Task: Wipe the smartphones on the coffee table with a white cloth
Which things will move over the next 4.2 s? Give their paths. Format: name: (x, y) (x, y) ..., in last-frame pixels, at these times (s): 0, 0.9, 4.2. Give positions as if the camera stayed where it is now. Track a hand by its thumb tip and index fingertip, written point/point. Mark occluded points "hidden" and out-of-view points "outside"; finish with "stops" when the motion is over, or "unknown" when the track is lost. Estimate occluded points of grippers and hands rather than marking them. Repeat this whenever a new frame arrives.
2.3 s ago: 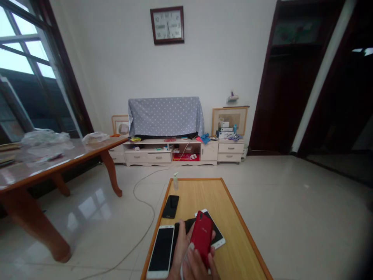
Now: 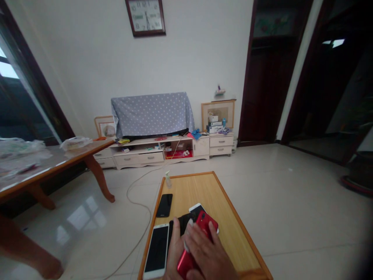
red smartphone: (197, 243) (184, 236) (186, 244)
small white cloth: (188, 235) (181, 259) (186, 236)
left hand: (181, 219)/(202, 217) (179, 222)/(194, 221) (182, 224)/(196, 219)
right hand: (186, 271)/(184, 240) (186, 274)/(178, 259) (188, 261)/(181, 244)

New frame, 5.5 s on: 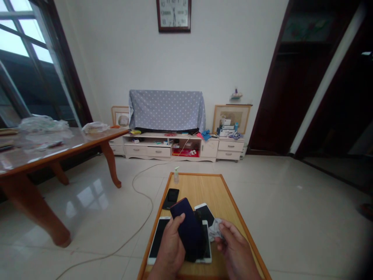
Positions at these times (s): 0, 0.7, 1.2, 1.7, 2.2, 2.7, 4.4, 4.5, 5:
red smartphone: (188, 229) (194, 223) (197, 229) (200, 227) (197, 232) (199, 231) (198, 245) (198, 247) (197, 248)
small white cloth: (215, 229) (201, 218) (204, 221) (198, 232) (201, 225) (205, 224) (207, 218) (206, 222) (206, 225)
left hand: (187, 214)/(189, 210) (200, 226)/(201, 211) (201, 231)/(204, 215) (202, 234)/(204, 215) (202, 233)/(206, 216) (206, 235)/(209, 218) (199, 225)/(204, 232) stops
right hand: (219, 224)/(217, 222) (204, 212)/(201, 215) (206, 216)/(204, 221) (202, 226)/(200, 230) (205, 222)/(203, 224) (207, 221)/(205, 224) (210, 215)/(207, 219) (208, 218)/(206, 222) (207, 217)/(206, 222)

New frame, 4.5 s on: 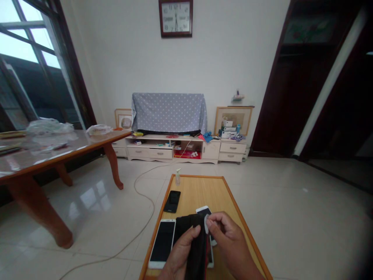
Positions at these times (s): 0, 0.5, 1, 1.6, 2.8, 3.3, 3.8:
red smartphone: (199, 250) (198, 251) (199, 250) (196, 241) outside outside (202, 270)
small white cloth: (207, 225) (207, 227) (208, 239) (210, 251) hidden outside outside
left hand: (200, 227)/(204, 235) (202, 226)/(206, 233) (204, 227)/(208, 232) (193, 216)/(200, 218) outside (187, 272)/(211, 263) (173, 244)/(188, 239)
right hand: (209, 220)/(207, 225) (208, 220)/(207, 225) (209, 232)/(210, 238) (211, 244)/(211, 253) unknown

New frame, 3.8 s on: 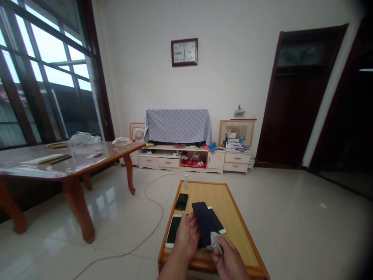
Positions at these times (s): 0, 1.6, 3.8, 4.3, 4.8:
red smartphone: (206, 225) (197, 233) outside outside outside
small white cloth: (216, 241) (208, 252) hidden hidden hidden
left hand: (189, 213)/(197, 214) (131, 270)/(126, 268) outside outside outside
right hand: (215, 236)/(216, 237) (208, 245)/(210, 246) unknown

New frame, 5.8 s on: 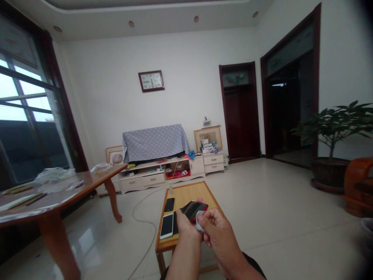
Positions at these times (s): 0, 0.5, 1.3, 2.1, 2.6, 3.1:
red smartphone: (194, 211) (192, 212) (188, 214) (186, 216) stops
small white cloth: (200, 221) (194, 221) (189, 227) (189, 229) (195, 222) (199, 224)
right hand: (202, 213)/(206, 222) (195, 215)/(201, 222) (191, 221)/(196, 229) (189, 226)/(196, 232) (194, 220)/(199, 228) (199, 218)/(204, 226)

